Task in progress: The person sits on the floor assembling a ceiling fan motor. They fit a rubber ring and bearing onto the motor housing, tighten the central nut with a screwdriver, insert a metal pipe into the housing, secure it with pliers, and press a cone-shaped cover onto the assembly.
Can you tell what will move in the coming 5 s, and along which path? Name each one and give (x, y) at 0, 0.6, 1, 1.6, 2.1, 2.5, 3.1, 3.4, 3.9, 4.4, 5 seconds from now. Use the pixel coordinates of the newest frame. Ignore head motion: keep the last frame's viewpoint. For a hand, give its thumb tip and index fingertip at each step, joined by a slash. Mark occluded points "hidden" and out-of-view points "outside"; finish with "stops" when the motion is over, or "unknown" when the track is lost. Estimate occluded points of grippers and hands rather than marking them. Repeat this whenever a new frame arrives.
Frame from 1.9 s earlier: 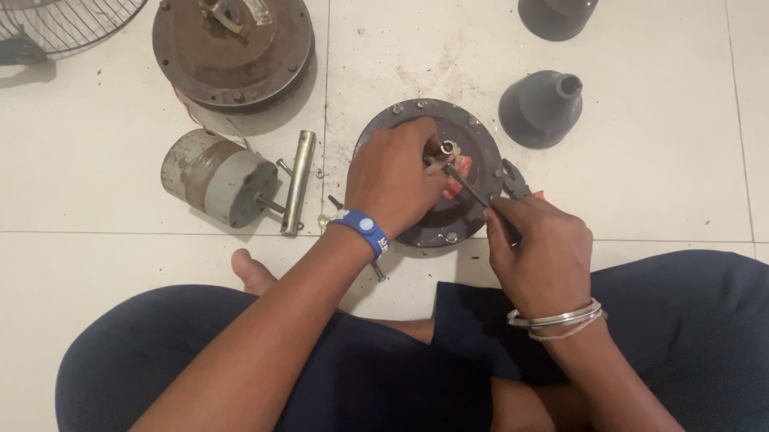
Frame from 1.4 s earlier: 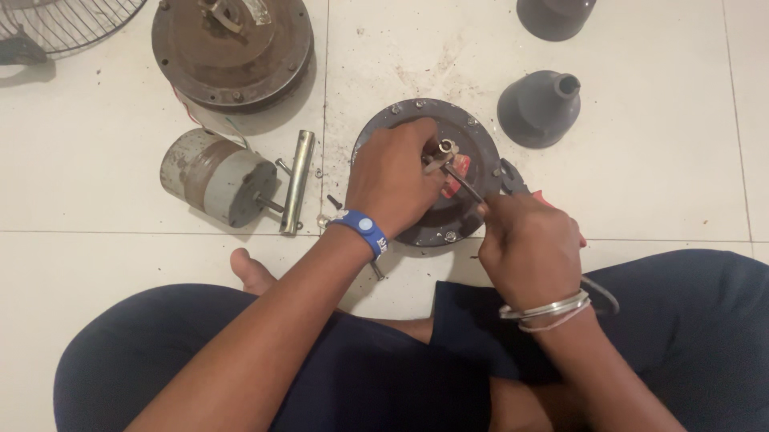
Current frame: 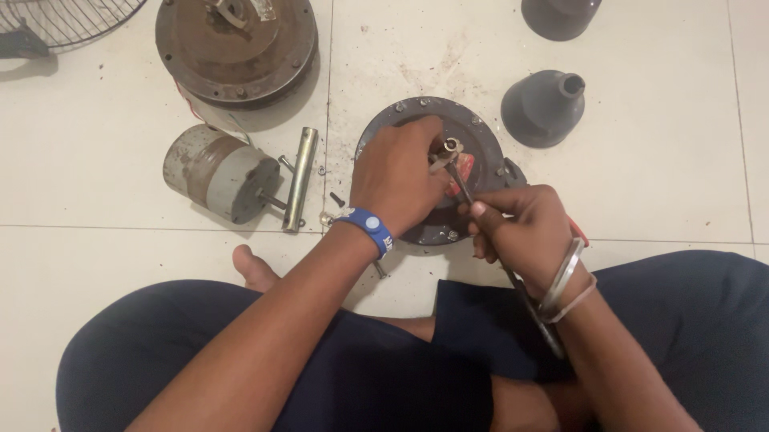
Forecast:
long black screwdriver with loop handle: (505, 264) (484, 203) (481, 203) (487, 199) (495, 203) (494, 202) (481, 187) (484, 189) (482, 197) (490, 194) (489, 195)
left hand: (445, 172)/(434, 153) (450, 176)/(438, 155) (445, 172)/(437, 153) (448, 174)/(441, 151) (450, 173)/(439, 154) (449, 171)/(440, 152) (445, 165)/(441, 148) (444, 164)/(437, 151) (473, 158)/(445, 153) (454, 167)/(444, 149) (443, 167)/(443, 149)
right hand: (470, 208)/(459, 213) (480, 203)/(481, 191) (480, 206)/(475, 199) (485, 203)/(483, 192) (488, 200)/(484, 195) (487, 200)/(485, 194) (495, 204)/(484, 198) (496, 190)/(482, 190) (484, 188)/(469, 206) (495, 195)/(486, 203) (490, 198)/(485, 188)

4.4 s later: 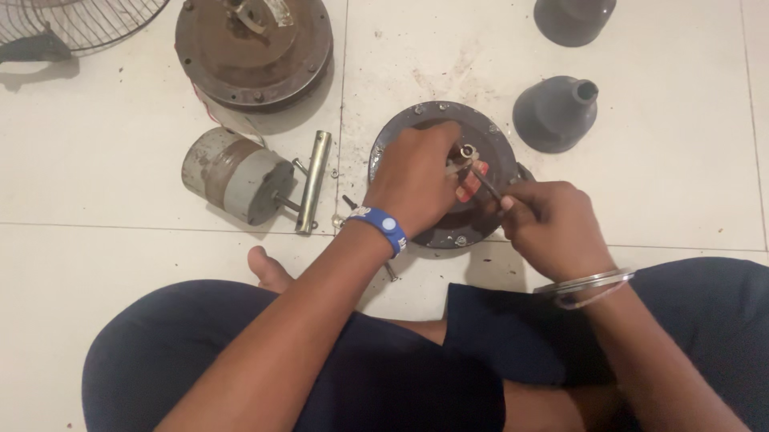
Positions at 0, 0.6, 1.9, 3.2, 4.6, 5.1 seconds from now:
dark grey ceiling fan motor: (447, 178) (446, 178) (446, 176) (443, 178) (435, 180) (427, 174)
long black screwdriver with loop handle: (497, 198) (496, 199) (492, 192) (585, 152) (551, 170) (593, 220)
left hand: (462, 170)/(452, 153) (451, 170)/(451, 152) (454, 169)/(450, 150) (432, 171)/(436, 133) (437, 187)/(438, 123) (320, 161)/(316, 146)
right hand: (503, 199)/(493, 207) (498, 202)/(493, 192) (501, 201)/(492, 196) (589, 160)/(579, 155) (528, 155)/(525, 139) (497, 172)/(488, 155)

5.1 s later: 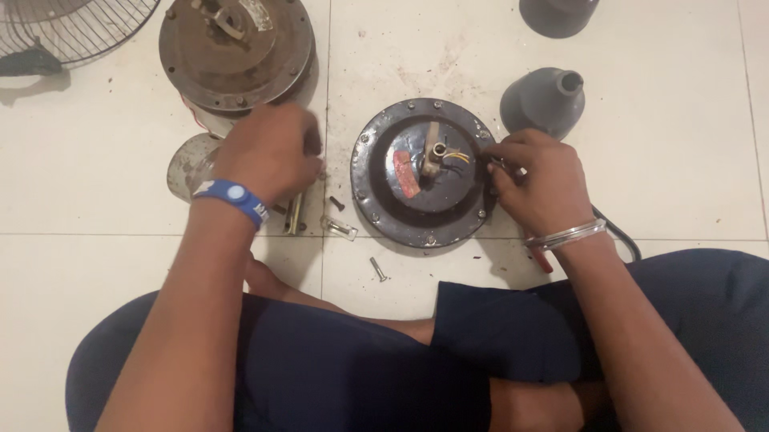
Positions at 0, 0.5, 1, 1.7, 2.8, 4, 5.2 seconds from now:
metal pipe: (294, 206) (299, 196) (318, 164) (358, 118) (404, 119) (387, 91) (373, 72)
left hand: (317, 162)/(313, 147) (299, 145)/(293, 143) (317, 139)/(303, 139) (354, 88)/(354, 101) (392, 141)/(416, 105) (379, 57)/(374, 70) (370, 97)/(397, 19)

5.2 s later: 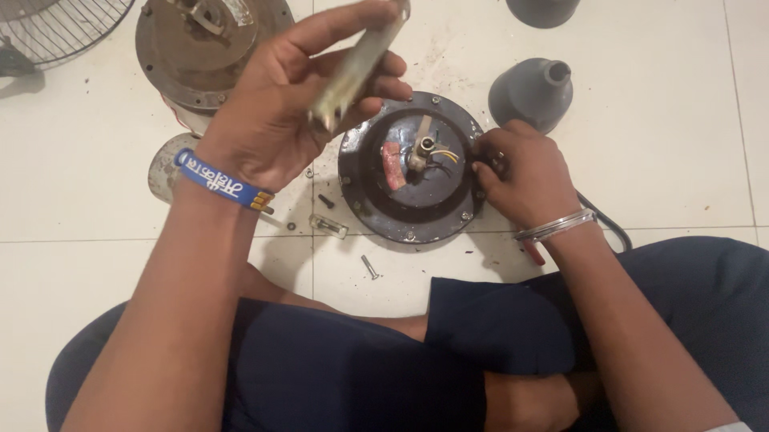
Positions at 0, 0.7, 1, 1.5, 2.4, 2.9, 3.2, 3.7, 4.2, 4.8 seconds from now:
metal pipe: (359, 66) (426, 77) (425, 82) (439, 89) (434, 88) (433, 93) (437, 91) (434, 98) (434, 91) (435, 83)
left hand: (358, 92)/(382, 11) (449, 119)/(443, 103) (445, 127)/(446, 111) (412, 125)/(439, 102) (416, 132)/(429, 92) (411, 135)/(430, 109) (410, 138)/(429, 107) (402, 146)/(436, 99) (409, 142)/(426, 101) (412, 144)/(416, 109)
right hand: (478, 167)/(479, 150) (480, 165)/(482, 152) (480, 167)/(482, 151) (480, 172)/(484, 149) (473, 173)/(459, 119) (444, 213)/(452, 113) (434, 217)/(449, 110) (435, 216)/(444, 110) (455, 197)/(450, 113) (453, 188)/(446, 113)

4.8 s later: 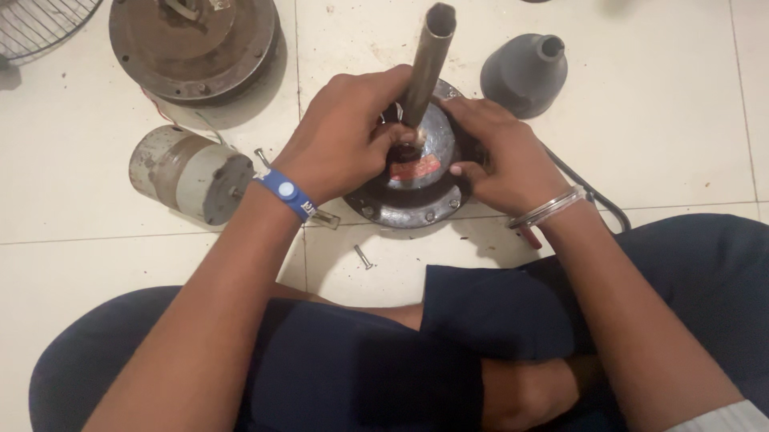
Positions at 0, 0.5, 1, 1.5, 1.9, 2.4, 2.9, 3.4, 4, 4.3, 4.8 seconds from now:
metal pipe: (427, 67) (418, 78) (423, 79) (430, 80) (426, 78) (420, 86) (423, 82) (426, 79) (427, 81) (423, 79) (417, 84)
silver bolt: (363, 257) (363, 257) (363, 257) (363, 257) (362, 249) (407, 184) (434, 138) (440, 134) (437, 136) (432, 136) (426, 136)
right hand: (449, 175)/(440, 99) (449, 175)/(441, 102) (451, 176)/(443, 101) (389, 242)/(384, 226) (377, 296)/(368, 267) (426, 192)/(418, 181) (453, 146)/(447, 134) (457, 139)/(447, 126) (459, 135)/(446, 128) (452, 138)/(444, 134) (445, 137)/(438, 133)

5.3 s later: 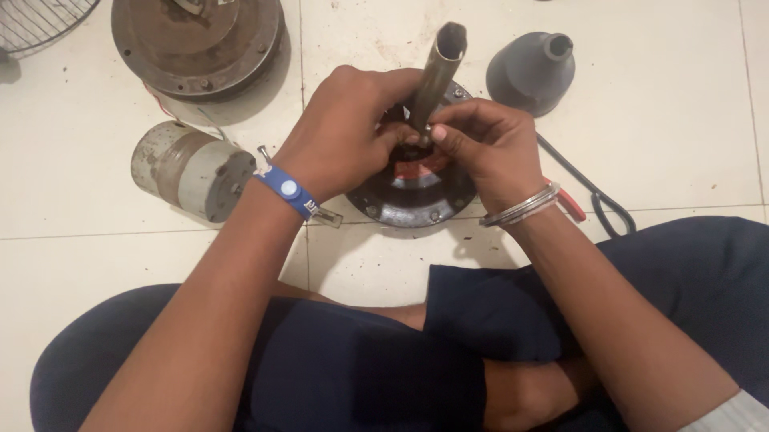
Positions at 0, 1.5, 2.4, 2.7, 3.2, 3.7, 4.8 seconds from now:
metal pipe: (436, 77) (427, 79) (425, 83) (438, 67) (442, 61) (448, 67) (418, 73)
left hand: (410, 131)/(415, 107) (384, 117)/(402, 102) (407, 134)/(428, 86) (412, 130)/(430, 88) (412, 123)/(415, 97) (414, 132)/(416, 106) (403, 134)/(406, 101)
right hand: (434, 133)/(434, 122) (440, 141)/(427, 113) (448, 164)/(421, 108) (448, 158)/(430, 96) (439, 139)/(436, 107) (446, 128)/(438, 113) (433, 126)/(428, 112)

